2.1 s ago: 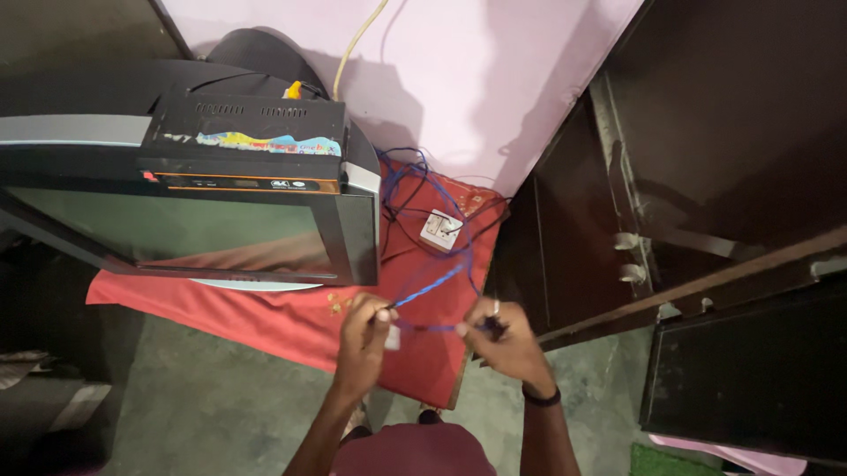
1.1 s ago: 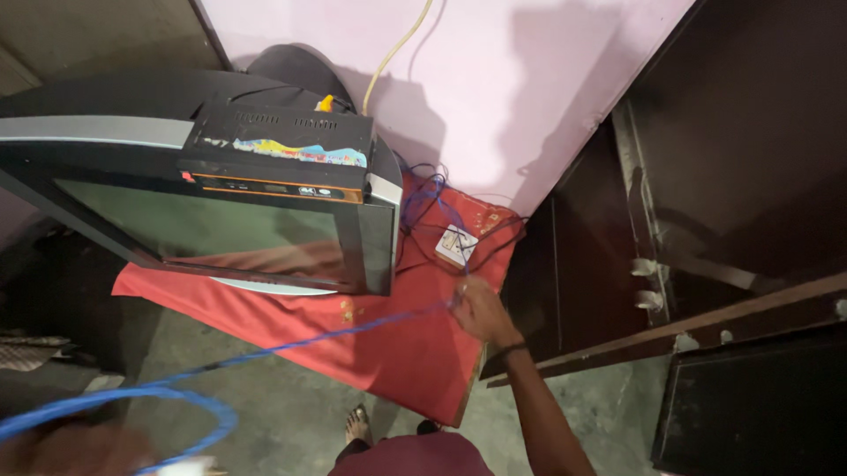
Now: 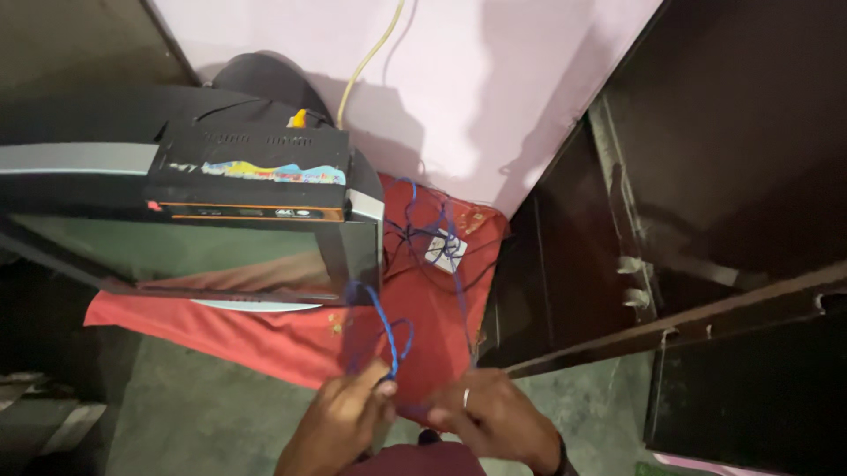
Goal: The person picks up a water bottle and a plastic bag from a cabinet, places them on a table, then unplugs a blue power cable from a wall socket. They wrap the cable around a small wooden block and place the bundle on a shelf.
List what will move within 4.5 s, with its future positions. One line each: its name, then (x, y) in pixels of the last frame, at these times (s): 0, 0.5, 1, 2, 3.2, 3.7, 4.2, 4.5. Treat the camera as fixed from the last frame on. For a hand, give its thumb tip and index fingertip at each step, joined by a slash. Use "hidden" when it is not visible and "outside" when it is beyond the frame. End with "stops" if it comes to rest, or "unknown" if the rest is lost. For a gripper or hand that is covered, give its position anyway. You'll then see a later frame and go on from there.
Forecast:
wooden socket box with white faceplate: (445, 253) (445, 253) (445, 253) (440, 249) (441, 310) stops
blue power cable: (392, 346) (375, 345) (331, 334) (353, 338) (387, 330) (373, 352) stops
white plug with black cord: (451, 250) (451, 250) (451, 250) (446, 244) (448, 310) stops
left hand: (391, 388)/(388, 372) (374, 358)/(376, 363) (310, 340)/(318, 360) (341, 344)/(346, 356) (357, 369)/(360, 381) (363, 363)/(361, 378) stops
right hand: (437, 416)/(436, 408) (404, 363)/(400, 353) (456, 267)/(458, 262) (449, 259)/(455, 251) (444, 320)/(456, 317) (444, 320)/(457, 314) stops

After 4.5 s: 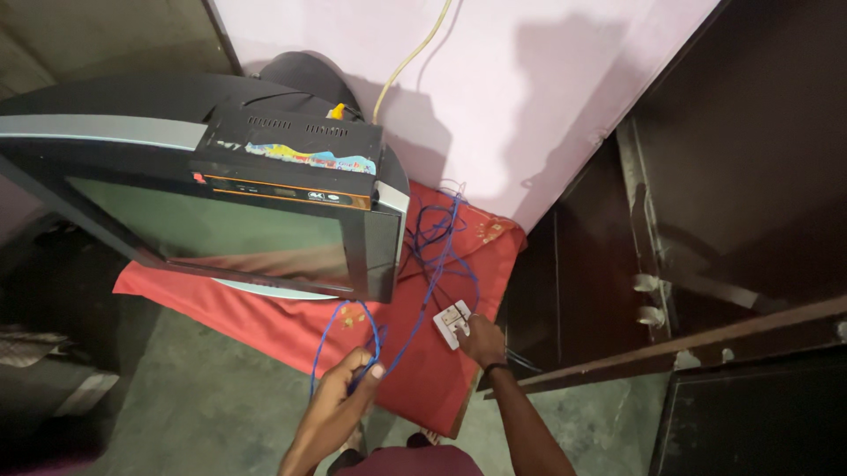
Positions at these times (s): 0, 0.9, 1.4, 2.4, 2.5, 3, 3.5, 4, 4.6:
wooden socket box with white faceplate: (453, 324) (449, 331) (451, 330) (453, 345) stops
blue power cable: (390, 358) (387, 363) (387, 363) (390, 368) (390, 370) (406, 359) (389, 336) (391, 334) (402, 341)
white plug with black cord: (461, 325) (455, 330) (457, 325) (460, 333) (461, 332) (468, 318) (491, 300) (518, 333) (518, 333)
left hand: (380, 369)/(374, 386) (377, 376)/(372, 390) (374, 375)/(370, 387) (377, 379)/(376, 391) (377, 379)/(375, 390) (390, 375)/(390, 385) (359, 365)/(361, 368) (363, 368)/(364, 364) (365, 402)/(369, 393)
right hand: (458, 331)/(471, 326) (455, 336)/(467, 331) (457, 337)/(467, 332) (460, 351)/(467, 342) (462, 348)/(469, 340) (468, 337)/(479, 337) (502, 322)/(515, 315) (468, 352)/(470, 345) (474, 302)/(480, 287)

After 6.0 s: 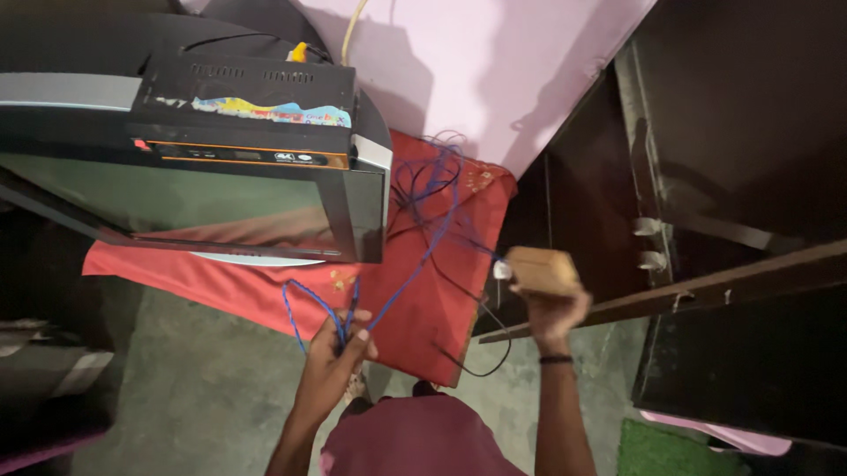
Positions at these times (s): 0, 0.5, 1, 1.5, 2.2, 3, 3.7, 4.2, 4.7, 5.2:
wooden socket box with white faceplate: (541, 271) (693, 389) (689, 455) outside outside outside outside outside outside outside
blue power cable: (390, 301) (445, 276) (463, 280) (459, 291) (463, 376) outside outside outside (364, 412) (380, 420)
left hand: (363, 332)/(366, 318) (397, 328)/(397, 311) (420, 338)/(424, 326) (432, 362)/(437, 354) outside/(470, 474) outside outside outside (322, 332)/(322, 313) (345, 330)/(340, 318)
right hand: (580, 287)/(553, 261) (695, 374)/(649, 343) (750, 422)/(642, 411) (750, 458)/(627, 458) outside outside outside outside outside outside

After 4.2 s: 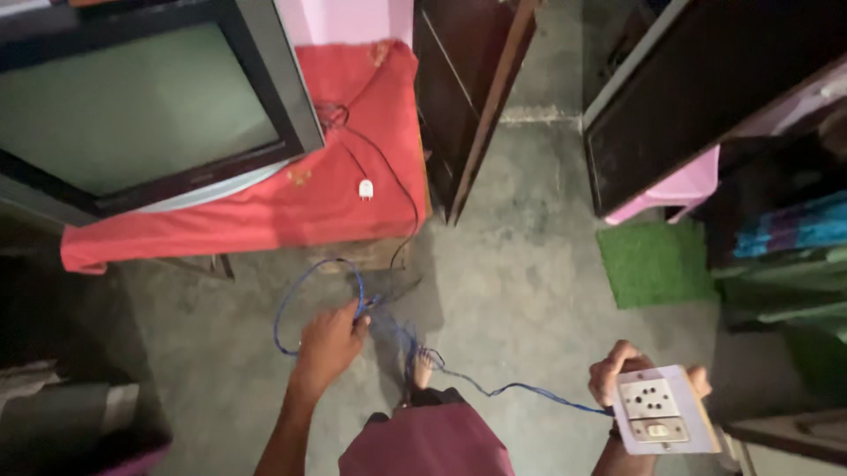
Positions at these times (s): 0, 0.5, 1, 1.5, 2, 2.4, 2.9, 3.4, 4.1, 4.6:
wooden socket box with white faceplate: (660, 411) (558, 285) (530, 302) (533, 312) (533, 311) (522, 322) (514, 320) (490, 312) (426, 274) (377, 230)
blue power cable: (384, 324) (387, 265) (402, 282) (424, 271) (418, 280) (421, 290) (422, 300) (415, 287) (367, 282) (404, 311)
left hand: (365, 322)/(361, 309) (333, 201)/(329, 185) (353, 213)/(346, 203) (360, 246)/(346, 259) (336, 273)/(337, 271) (369, 302)/(367, 289) (375, 301)/(370, 285) (400, 313)/(401, 298) (418, 274)/(417, 261) (367, 234)/(364, 219)
right hand: (708, 375)/(616, 366) (607, 269)/(567, 269) (572, 281)/(534, 286) (573, 292)/(541, 295) (574, 292)/(534, 295) (564, 307)/(532, 303) (555, 305)/(526, 302) (531, 297)/(506, 295) (438, 308)/(438, 287) (411, 332)/(413, 329)

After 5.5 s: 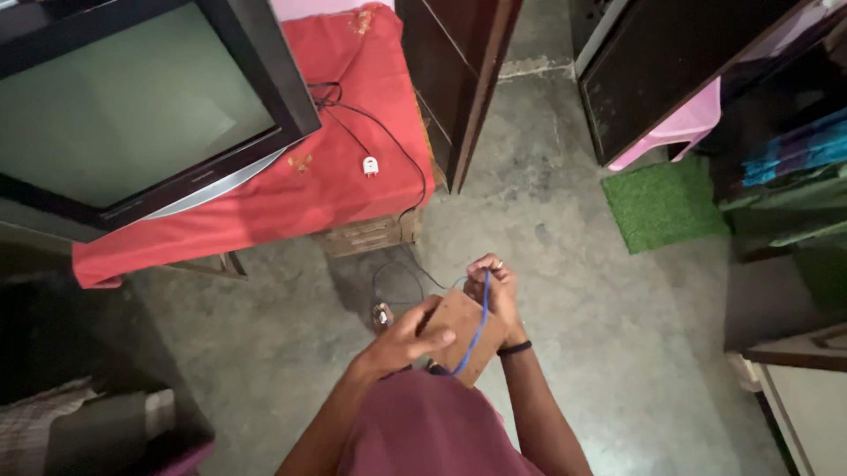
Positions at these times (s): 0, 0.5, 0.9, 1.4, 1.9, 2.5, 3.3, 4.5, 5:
wooden socket box with white faceplate: (463, 336) (435, 273) (409, 263) (439, 305) (438, 281) (396, 250) (436, 326) (398, 302) (310, 235)
blue power cable: (476, 331) (441, 307) (420, 304) (455, 299) (434, 297) (408, 289) (456, 307) (437, 334) (407, 309)
left hand: (450, 335)/(456, 308) (425, 276)/(412, 254) (413, 273)/(387, 250) (434, 308)/(422, 279) (421, 291)/(420, 269) (399, 260)/(370, 240) (422, 308)/(426, 309) (363, 293)/(386, 289) (282, 250)/(284, 234)
right hand: (475, 269)/(477, 272) (416, 358)/(417, 343) (444, 336)/(432, 319) (478, 272)/(478, 259) (434, 318)/(427, 308) (431, 341)/(426, 330) (480, 300)/(475, 293) (464, 321)/(445, 308) (481, 346)/(472, 344)

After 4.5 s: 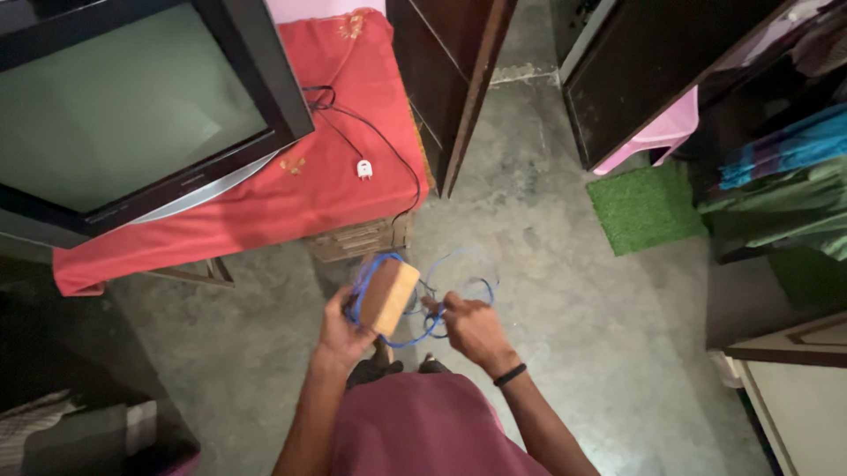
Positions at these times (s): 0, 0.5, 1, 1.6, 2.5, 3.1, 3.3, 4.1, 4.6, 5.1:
wooden socket box with white faceplate: (385, 296) (295, 228) (224, 223) (352, 241) (370, 241) (405, 286) (424, 326) (384, 257) (415, 278) (431, 306)
blue power cable: (423, 328) (393, 303) (392, 299) (395, 317) (388, 291) (432, 304) (443, 311) (403, 278) (428, 295) (437, 306)
left hand: (349, 287)/(372, 284) (265, 243)/(268, 226) (198, 241)/(205, 223) (333, 253)/(325, 230) (355, 245)/(348, 222) (409, 297)/(398, 269) (411, 316)/(420, 299) (384, 260)/(364, 244) (420, 286)/(402, 258) (416, 296)/(420, 281)
right hand: (451, 317)/(433, 304) (468, 342)/(458, 340) (535, 309)/(530, 306) (458, 368)/(444, 340) (392, 334)/(389, 342) (451, 260)/(466, 259) (457, 223)/(468, 241) (403, 336)/(397, 322) (442, 281)/(446, 275) (438, 289)/(440, 272)

